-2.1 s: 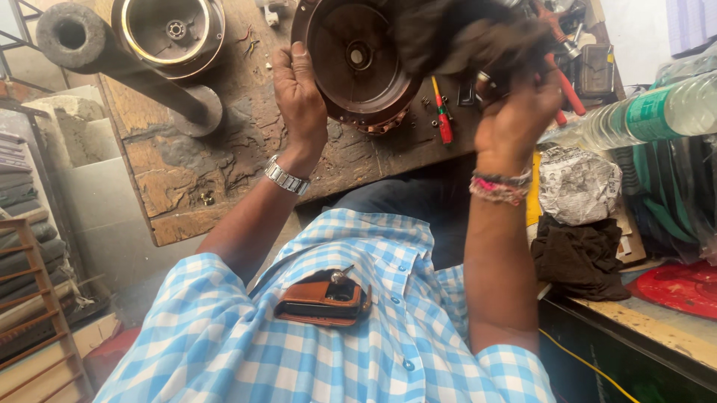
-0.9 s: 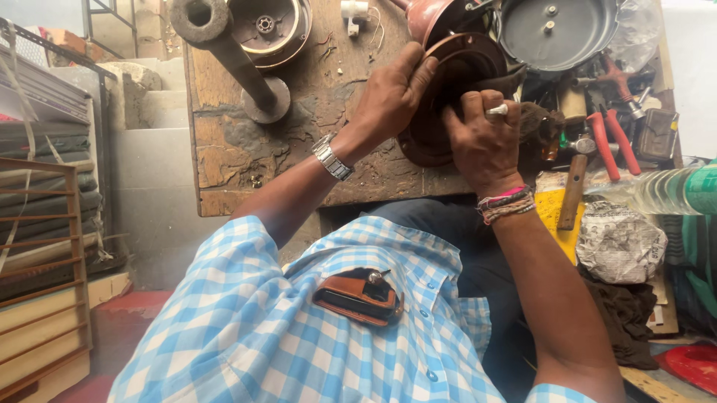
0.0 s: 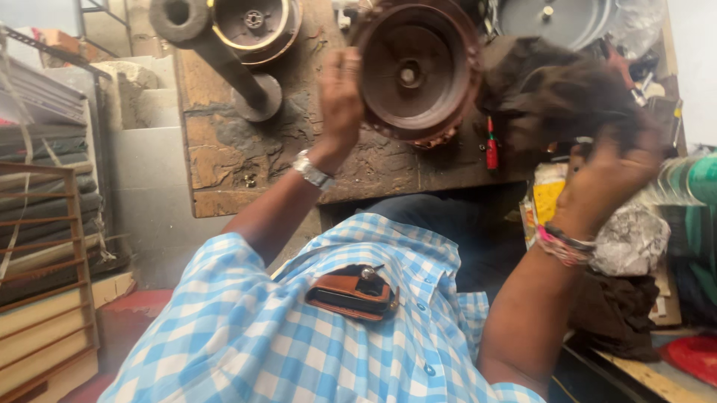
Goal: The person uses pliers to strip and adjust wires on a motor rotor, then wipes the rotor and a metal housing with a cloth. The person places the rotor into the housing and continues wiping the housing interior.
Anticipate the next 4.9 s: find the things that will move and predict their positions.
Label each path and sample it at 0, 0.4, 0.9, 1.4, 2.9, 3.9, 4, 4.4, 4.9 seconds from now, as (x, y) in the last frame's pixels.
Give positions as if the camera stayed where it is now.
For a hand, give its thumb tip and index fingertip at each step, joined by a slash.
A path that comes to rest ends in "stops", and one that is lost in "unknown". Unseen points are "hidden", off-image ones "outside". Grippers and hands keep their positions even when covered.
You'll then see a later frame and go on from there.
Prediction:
reddish-brown round metal motor housing: (412, 69) (397, 64) (350, 60) (342, 100) (348, 91) stops
dark brown wiping cloth: (555, 98) (614, 109) (635, 135) (658, 140) (473, 114) (461, 132) (473, 136) (515, 149) (525, 155)
left hand: (354, 49)/(366, 61) (331, 53)/(346, 55) (291, 64)/(305, 70) (304, 96)/(290, 92) (446, 117)/(466, 62) (455, 137)/(463, 122) (444, 148)/(443, 131) outside unknown
right hand: (606, 121)/(617, 108) (689, 161)/(710, 155) outside outside (458, 146)/(507, 110) (457, 158)/(460, 139) (472, 156)/(474, 141) (529, 166)/(543, 141) (538, 147)/(570, 126)

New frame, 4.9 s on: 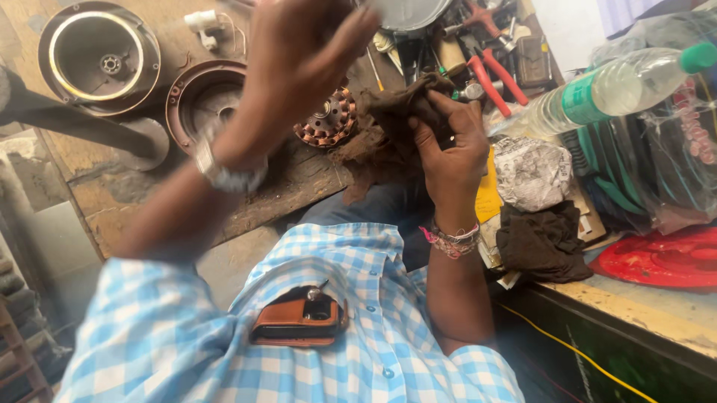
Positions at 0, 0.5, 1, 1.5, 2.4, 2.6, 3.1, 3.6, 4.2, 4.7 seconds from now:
reddish-brown round metal motor housing: (217, 110) (217, 110) (217, 110) (217, 110) (218, 121) (217, 123) (222, 120) (224, 122) (232, 129) (236, 139)
dark brown wiping cloth: (394, 132) (360, 132) (534, 162) (538, 203) (530, 202) stops
right hand: (411, 120)/(430, 94) (365, 142)/(402, 95) (559, 192)/(595, 169) (543, 225)/(556, 210) (483, 205)/(489, 194) (483, 207)/(488, 196) (478, 209)/(484, 195) (475, 213)/(481, 197) stops

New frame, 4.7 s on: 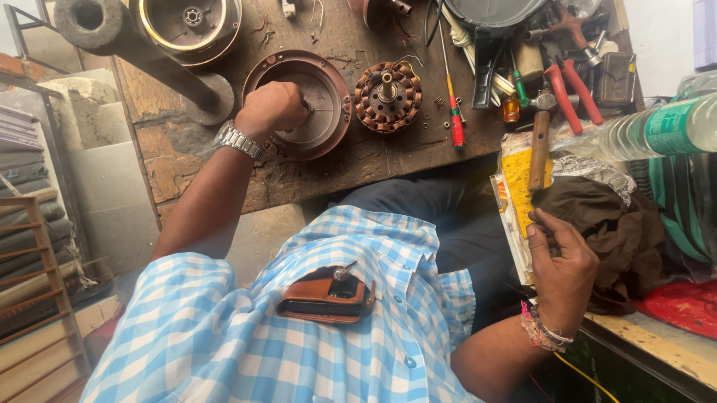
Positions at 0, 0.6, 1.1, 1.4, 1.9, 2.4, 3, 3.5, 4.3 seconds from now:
dark brown wiping cloth: (605, 229) (605, 229) (604, 229) (618, 241) (417, 131) (398, 151) (405, 155) (407, 160) (394, 166)
left hand: (299, 113)/(291, 111) (303, 111)/(291, 111) (307, 116)/(306, 115) (348, 146)/(347, 141) (381, 103)/(403, 102) (384, 130)/(403, 121) (398, 162)/(405, 88) (360, 116)/(351, 128) (205, 86)/(177, 85)
right hand: (529, 227)/(540, 211) (544, 227)/(553, 213) (553, 236)/(572, 222) (612, 246)/(624, 241) (452, 153)/(462, 137) (429, 154)/(444, 122) (422, 137)/(439, 121) (396, 171)/(398, 165) (331, 175)/(328, 145)

